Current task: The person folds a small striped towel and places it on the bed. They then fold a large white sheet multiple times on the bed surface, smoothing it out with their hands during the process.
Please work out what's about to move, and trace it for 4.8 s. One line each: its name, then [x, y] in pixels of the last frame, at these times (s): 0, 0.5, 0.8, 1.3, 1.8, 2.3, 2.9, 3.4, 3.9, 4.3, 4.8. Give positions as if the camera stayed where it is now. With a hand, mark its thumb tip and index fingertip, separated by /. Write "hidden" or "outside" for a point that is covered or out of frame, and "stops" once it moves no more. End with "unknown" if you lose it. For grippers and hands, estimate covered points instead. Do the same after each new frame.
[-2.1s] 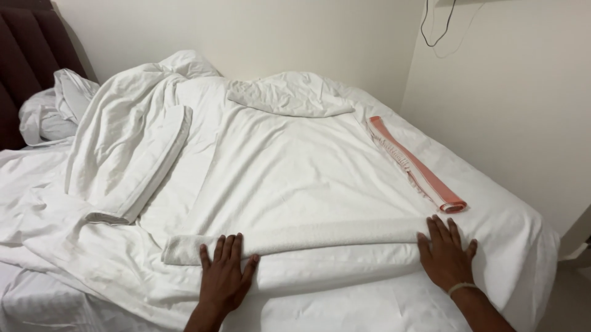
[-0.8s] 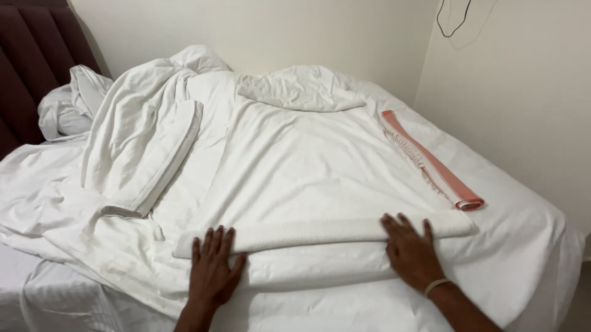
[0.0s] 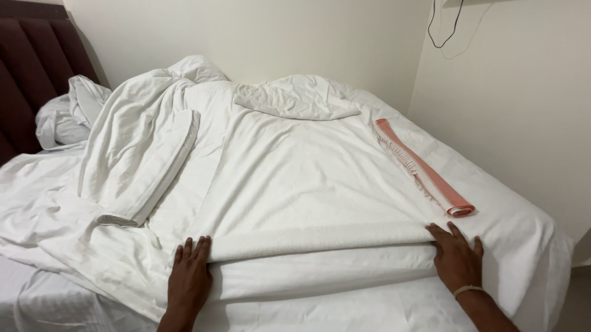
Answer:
large white sheet: [308, 183] [310, 196] [309, 197] [309, 190] [310, 190] [312, 183] [309, 188] [307, 187] [310, 182] [309, 189] [308, 188]
left hand: [199, 266]/[205, 237] [181, 296]/[200, 265] [179, 296]/[198, 263] [176, 265]/[171, 257] [179, 249]/[177, 263] [192, 237]/[177, 248] [190, 234]/[181, 248] [186, 244]/[180, 265] [188, 226]/[182, 241] [184, 249]/[174, 266] [197, 239]/[175, 225]
right hand: [441, 246]/[430, 226] [465, 274]/[446, 250] [460, 269]/[444, 246] [456, 241]/[459, 243] [451, 231]/[453, 238] [449, 222]/[464, 224] [452, 216]/[458, 216] [449, 223]/[454, 231] [462, 212]/[473, 209] [464, 228]/[473, 224] [441, 225]/[454, 220]

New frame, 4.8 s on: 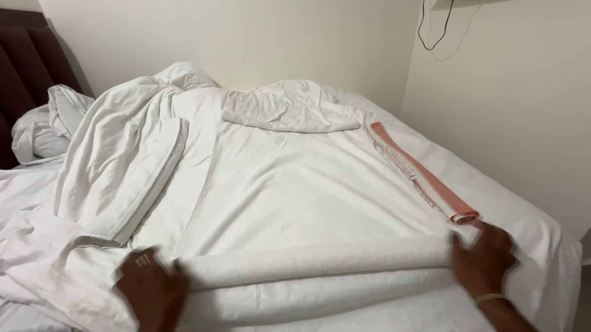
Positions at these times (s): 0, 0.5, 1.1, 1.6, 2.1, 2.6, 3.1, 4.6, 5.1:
left hand: [180, 262]/[154, 249] [268, 254]/[253, 237] [270, 257]/[253, 241] [199, 235]/[172, 228] [228, 271]/[211, 244] [203, 292]/[199, 263] [187, 290]/[191, 260] [172, 314]/[168, 279] [167, 293]/[147, 272]
right hand: [445, 236]/[457, 229] [312, 257]/[317, 240] [429, 239]/[434, 229] [429, 238]/[432, 227] [420, 241]/[420, 222] [433, 271]/[411, 234] [443, 263]/[422, 232] [455, 275]/[436, 252] [460, 256]/[470, 237]

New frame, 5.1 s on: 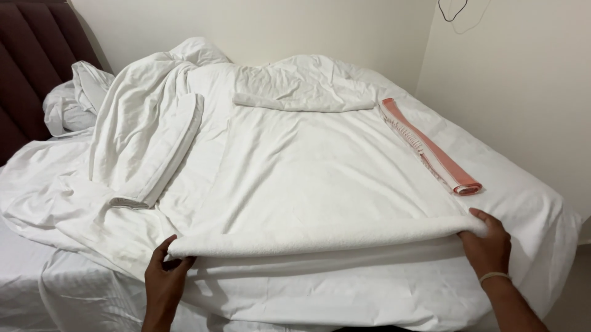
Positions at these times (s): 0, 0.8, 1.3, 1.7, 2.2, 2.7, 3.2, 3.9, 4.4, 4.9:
left hand: [193, 255]/[175, 238] [199, 234]/[192, 242] [203, 227]/[192, 249] [201, 223]/[191, 239] [199, 233]/[185, 250] [284, 223]/[267, 208] [283, 226]/[264, 209] [275, 230]/[263, 210] [195, 242]/[180, 231] [216, 253]/[210, 223]
right hand: [459, 230]/[469, 212] [465, 214]/[470, 222] [462, 204]/[468, 217] [453, 202]/[457, 208] [456, 201]/[458, 214] [305, 225]/[306, 208] [378, 222]/[380, 202] [441, 210]/[451, 197] [438, 212]/[449, 198] [448, 221]/[450, 200]

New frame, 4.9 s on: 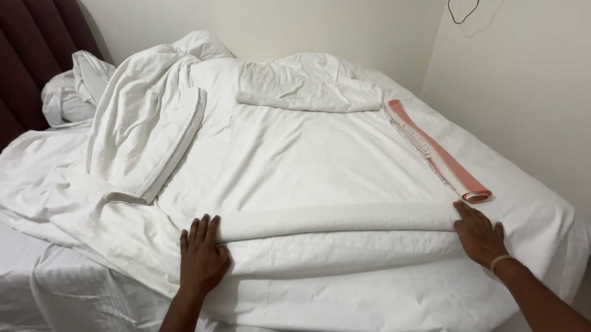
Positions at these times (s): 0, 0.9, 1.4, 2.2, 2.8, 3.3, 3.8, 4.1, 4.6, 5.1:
large white sheet: [319, 171] [321, 171] [320, 172] [323, 178] [326, 182] [324, 177] [324, 170] [323, 170] [326, 173] [321, 172]
left hand: [219, 248]/[214, 217] [229, 260]/[212, 233] [226, 261]/[214, 234] [200, 259]/[207, 230] [183, 261]/[183, 229] [178, 256]/[188, 234] [191, 219]/[184, 236] [198, 211]/[187, 227] [197, 220]/[182, 228] [220, 209]/[203, 195]
right hand: [457, 224]/[459, 202] [458, 233]/[461, 212] [462, 241]/[461, 217] [484, 242]/[472, 222] [495, 255]/[489, 230] [495, 227]/[496, 226] [469, 202]/[475, 216] [465, 195]/[472, 210] [481, 205]/[483, 211] [449, 202]/[462, 199]

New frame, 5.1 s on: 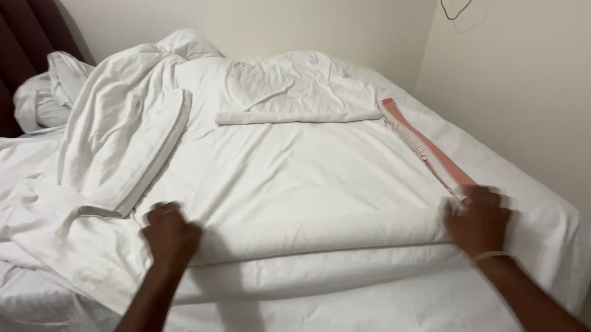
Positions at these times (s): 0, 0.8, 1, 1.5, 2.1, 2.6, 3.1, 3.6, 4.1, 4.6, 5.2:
left hand: [199, 228]/[180, 213] [227, 212]/[198, 201] [227, 216]/[197, 206] [291, 203]/[279, 187] [222, 201]/[204, 184] [281, 218]/[261, 199] [283, 214]/[260, 199] [255, 229]/[249, 226] [211, 277]/[211, 243] [174, 275]/[184, 244] [161, 291]/[173, 259]
right hand: [446, 210]/[459, 206] [412, 193]/[425, 180] [408, 188]/[410, 181] [337, 220]/[337, 206] [338, 217]/[338, 205] [275, 213]/[276, 201] [399, 176]/[407, 166] [396, 220]/[396, 204] [453, 242]/[440, 211] [465, 237]/[446, 210] [470, 251]/[451, 222]

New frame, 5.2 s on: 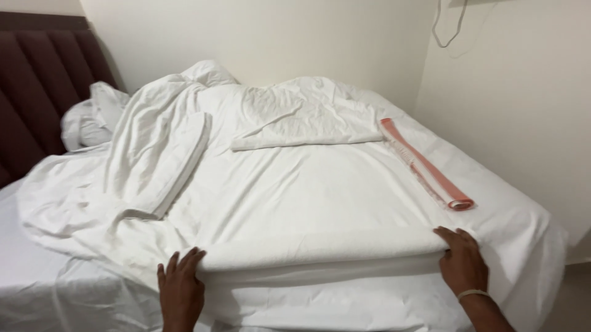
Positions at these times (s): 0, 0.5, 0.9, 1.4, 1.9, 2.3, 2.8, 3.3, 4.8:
left hand: [191, 279]/[201, 253] [194, 274]/[189, 245] [186, 283]/[190, 257] [191, 259]/[191, 245] [197, 237]/[194, 251] [199, 235]/[190, 254] [204, 224]/[199, 234] [215, 199]/[206, 196] [285, 183]/[272, 170]
right hand: [452, 254]/[437, 229] [460, 255]/[466, 230] [478, 257]/[475, 235] [470, 242]/[470, 234] [466, 219]/[471, 225] [456, 214]/[466, 228] [458, 205]/[470, 228] [407, 188]/[424, 190] [301, 188]/[301, 179]

